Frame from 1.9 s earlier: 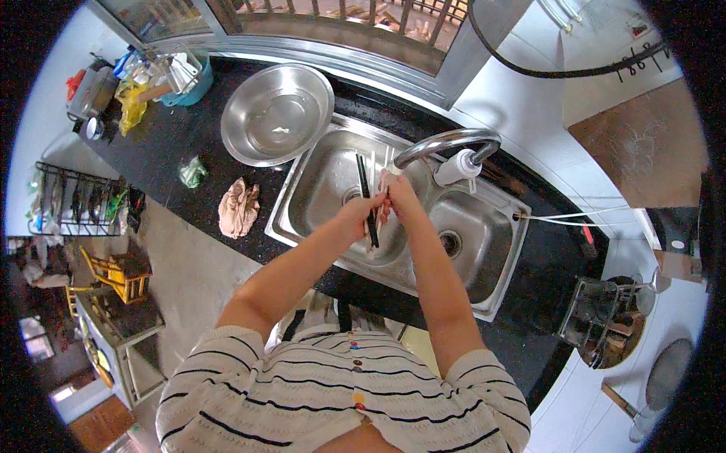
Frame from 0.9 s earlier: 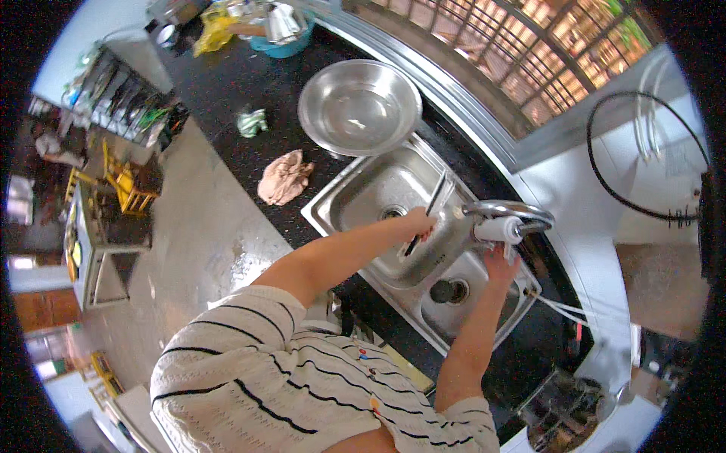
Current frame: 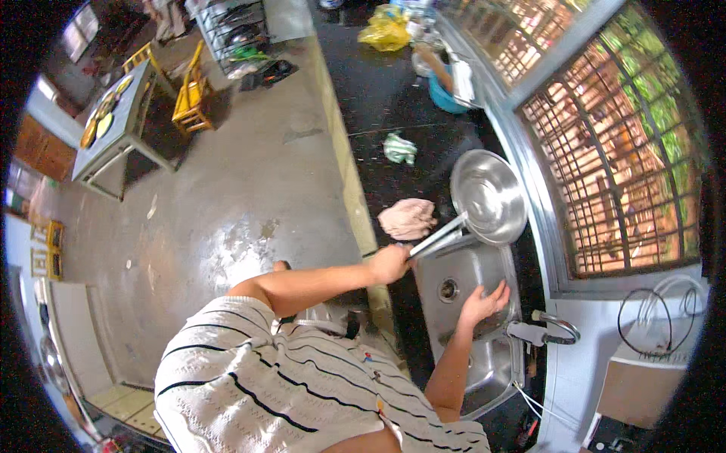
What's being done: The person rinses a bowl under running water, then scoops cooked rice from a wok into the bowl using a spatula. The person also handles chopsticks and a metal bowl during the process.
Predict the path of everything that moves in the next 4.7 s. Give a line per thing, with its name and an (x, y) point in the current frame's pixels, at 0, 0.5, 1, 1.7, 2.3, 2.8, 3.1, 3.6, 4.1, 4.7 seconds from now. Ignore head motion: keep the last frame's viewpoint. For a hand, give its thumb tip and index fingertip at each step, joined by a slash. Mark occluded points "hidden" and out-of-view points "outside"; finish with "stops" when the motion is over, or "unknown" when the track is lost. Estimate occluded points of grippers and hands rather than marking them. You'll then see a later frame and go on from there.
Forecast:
bunch of black and white chopsticks: (427, 242) (183, 168) (134, 131) (126, 124) (124, 111) hidden hidden hidden hidden hidden
white bowl with blue pattern: hidden hidden hidden hidden hidden hidden hidden hidden (355, 141) (383, 182)
yellow cabinet door: hidden hidden hidden hidden (361, 133) (361, 133) (361, 133) (343, 140) (313, 111) (353, 229)
yellow cabinet door: hidden hidden hidden hidden (366, 208) (366, 208) (366, 208) (345, 230) (337, 260) (341, 265)
left hand: (413, 262)/(409, 255) (189, 161)/(192, 167) (140, 123)/(143, 125) (123, 135)/(123, 132) (126, 119)/(126, 110) (228, 154)/(238, 141) (324, 145)/(335, 139) (341, 139)/(345, 137) (289, 116)/(299, 102) (290, 112)/(293, 96)
right hand: (485, 287)/(510, 282) (196, 172)/(205, 170) (146, 138)/(147, 137) (148, 105)/(147, 102) (184, 169)/(191, 167) (307, 231)/(310, 232) (368, 209)/(367, 198) (332, 225)/(335, 226) (312, 263)/(324, 267) (390, 193)/(396, 201)

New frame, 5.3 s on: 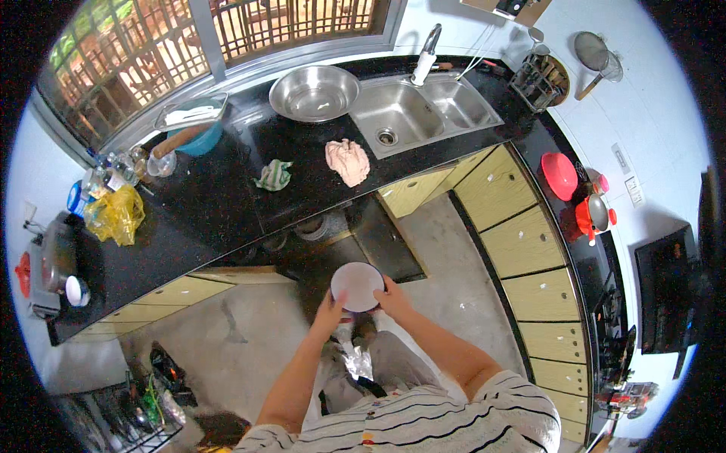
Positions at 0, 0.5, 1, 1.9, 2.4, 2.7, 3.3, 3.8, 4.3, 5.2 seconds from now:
white bowl with blue pattern: (357, 287) (380, 199) (410, 110) (409, 81) (410, 88) (406, 90) (403, 91) (410, 90) (448, 90) (608, 320)
yellow cabinet door: (386, 238) (376, 252) (356, 253) stops
left hand: (336, 292)/(325, 278) (369, 219)/(356, 204) (399, 129)/(388, 121) (400, 95)/(390, 97) (389, 102)/(384, 107) (394, 112)/(385, 113) (394, 102)/(382, 102) (399, 98)/(399, 88) (434, 87)/(433, 78) (586, 310)/(582, 310)
right hand: (375, 292)/(375, 276) (388, 274)/(390, 266) (445, 135)/(443, 125) (424, 87)/(423, 80) (411, 108)/(400, 95) (414, 110)/(404, 101) (430, 89)/(423, 91) (427, 72)/(428, 74) (499, 137)/(507, 122) (562, 399)/(565, 400)

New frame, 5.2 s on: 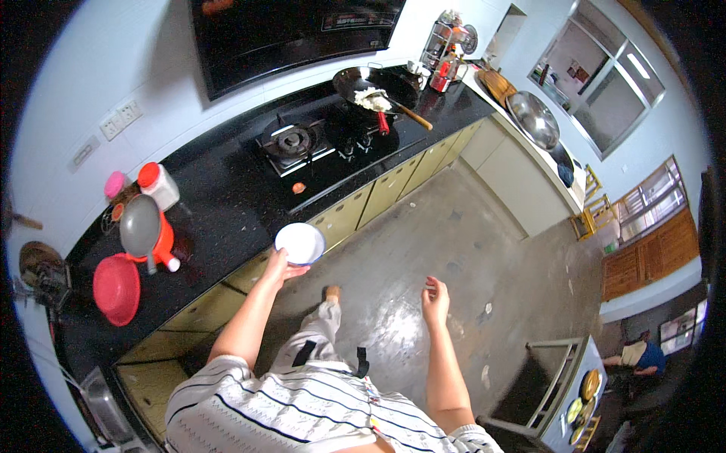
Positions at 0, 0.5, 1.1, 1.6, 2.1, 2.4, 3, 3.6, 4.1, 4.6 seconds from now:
white bowl with blue pattern: (299, 243) (324, 172) (318, 162) (354, 117) (357, 106) (353, 98) (365, 92) (348, 94) (339, 104) (351, 98)
metal spatula with wooden handle: (397, 106) (397, 106) (416, 72) (412, 81) (393, 93) (411, 77) (423, 68) (415, 72) (386, 95) (407, 82)
cooked white rice: (372, 100) (372, 100) (372, 100) (369, 109) (343, 98) (361, 81) (350, 109) (323, 118) (313, 133) (328, 123)
left hand: (285, 248)/(286, 244) (311, 173)/(306, 168) (319, 165)/(303, 170) (354, 122)/(338, 126) (359, 107)/(342, 111) (357, 98)/(344, 101) (365, 96)/(357, 97) (348, 98)/(334, 97) (340, 109)/(326, 107) (355, 100)/(345, 103)
right hand: (427, 288)/(431, 278) (446, 139)/(440, 122) (422, 73)/(423, 72) (415, 63)/(418, 67) (413, 88)/(408, 90) (433, 78)/(427, 79) (440, 80)/(439, 79) (424, 61)/(424, 62) (407, 85)/(403, 88) (433, 79)/(428, 81)

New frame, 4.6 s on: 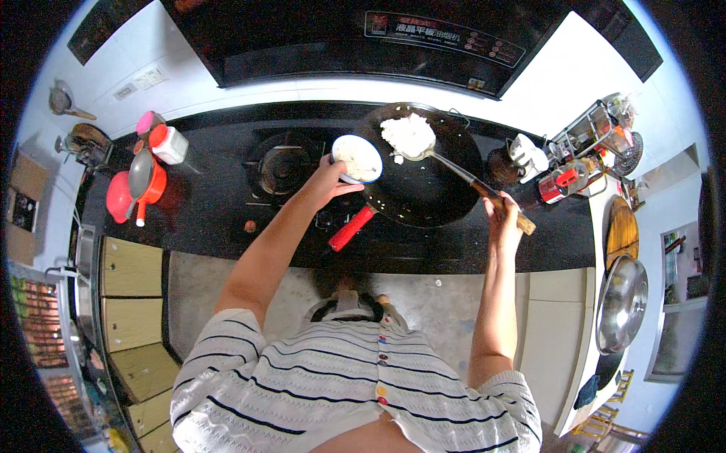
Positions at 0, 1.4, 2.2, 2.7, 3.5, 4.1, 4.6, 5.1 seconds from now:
white bowl with blue pattern: (356, 159) (369, 142) (331, 146) (361, 146) (404, 151) (363, 159) (346, 151) (375, 139)
metal spatula with wooden handle: (465, 176) (488, 176) (440, 171) (458, 167) (503, 200) (458, 178) (434, 163) (457, 165)
cooked white rice: (356, 160) (370, 141) (332, 146) (363, 146) (403, 150) (360, 157) (345, 151) (376, 139)
left hand: (353, 167)/(349, 159) (360, 163)/(363, 146) (330, 182)/(337, 171) (360, 158)/(366, 149) (396, 161)/(399, 148) (358, 179)/(352, 167) (351, 181)/(345, 169) (374, 150)/(377, 141)
right hand: (510, 198)/(504, 194) (518, 167)/(518, 169) (470, 186)/(465, 184) (500, 201)/(493, 194) (525, 232)/(520, 228) (489, 175)/(489, 179) (473, 182)/(466, 179) (487, 204)/(486, 201)

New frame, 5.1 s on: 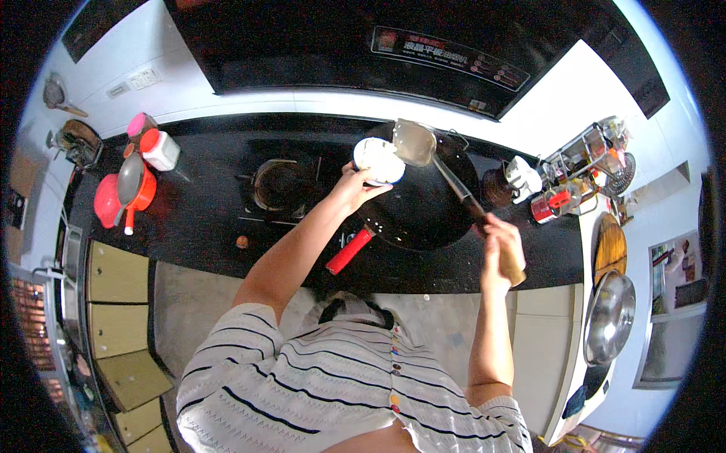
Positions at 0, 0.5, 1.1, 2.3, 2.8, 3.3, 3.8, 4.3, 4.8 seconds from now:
white bowl with blue pattern: (379, 161) (440, 172) (494, 259) (497, 257) (497, 257) hidden hidden hidden hidden
metal spatula with wooden handle: (463, 195) (537, 232) (564, 268) (473, 252) (442, 286) (126, 380) (60, 355) (39, 322) (44, 315)
black wok with red handle: (415, 189) (415, 189) (415, 189) (419, 185) (401, 198) (180, 285) (93, 333) (70, 319) (71, 307)
cooked white rice: (379, 160) (440, 171) (494, 257) (496, 256) (496, 256) hidden hidden hidden hidden
left hand: (376, 171)/(379, 161) (428, 189)/(425, 167) (485, 269)/(489, 259) (361, 251)/(349, 240) (350, 279)/(345, 273) (211, 392)/(205, 389) (128, 383)/(127, 385) (91, 351)/(91, 354) (87, 339)/(87, 340)
right hand: (489, 234)/(489, 231) (535, 277)/(534, 273) (531, 290)/(526, 285) (469, 252)/(469, 247) (458, 262)/(462, 258) (206, 309)/(204, 307) (95, 322)/(91, 319) (66, 306)/(63, 304) (67, 297)/(65, 296)

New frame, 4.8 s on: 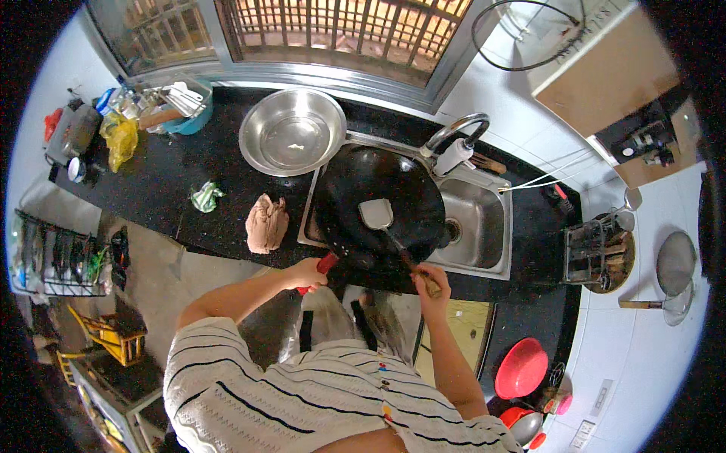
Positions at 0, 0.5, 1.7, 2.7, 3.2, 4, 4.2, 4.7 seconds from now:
metal spatula with wooden handle: (402, 251) (410, 221) (395, 213) stops
large steel basin: (293, 133) (293, 133) (305, 142) (340, 137) (343, 141) (337, 155) (325, 154) (182, 169)
left hand: (326, 284)/(323, 275) (314, 256)/(310, 248) (295, 186)/(292, 186) (309, 199)/(287, 160) (310, 206)/(289, 165) (312, 216)/(290, 183) (303, 218)/(275, 186) (193, 215)/(194, 211)
right hand: (421, 276)/(423, 268) (452, 246)/(449, 244) (384, 194)/(373, 193) (372, 188)/(375, 189) (405, 195)/(397, 178) (387, 200)/(395, 179) (381, 202)/(387, 182) (279, 230)/(275, 213)

